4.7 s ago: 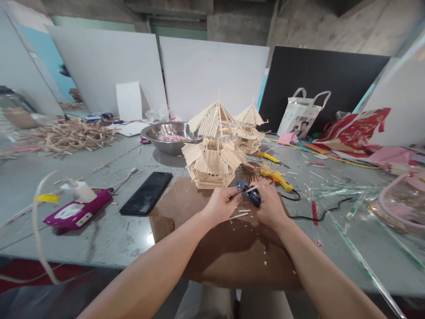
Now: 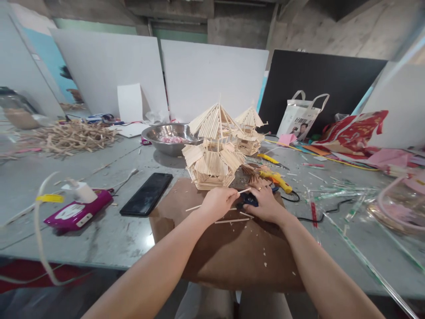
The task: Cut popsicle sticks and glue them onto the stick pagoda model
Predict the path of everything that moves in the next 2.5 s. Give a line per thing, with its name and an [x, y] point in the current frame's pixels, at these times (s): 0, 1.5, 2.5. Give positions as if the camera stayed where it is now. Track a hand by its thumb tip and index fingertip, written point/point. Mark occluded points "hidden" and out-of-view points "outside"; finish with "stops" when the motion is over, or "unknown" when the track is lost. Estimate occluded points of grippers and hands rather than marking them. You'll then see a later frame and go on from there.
blue-handled cutters: [251, 198] [260, 190] [260, 190]
right hand: [245, 205]/[245, 190] [244, 196]/[248, 204] [243, 198]/[239, 187]

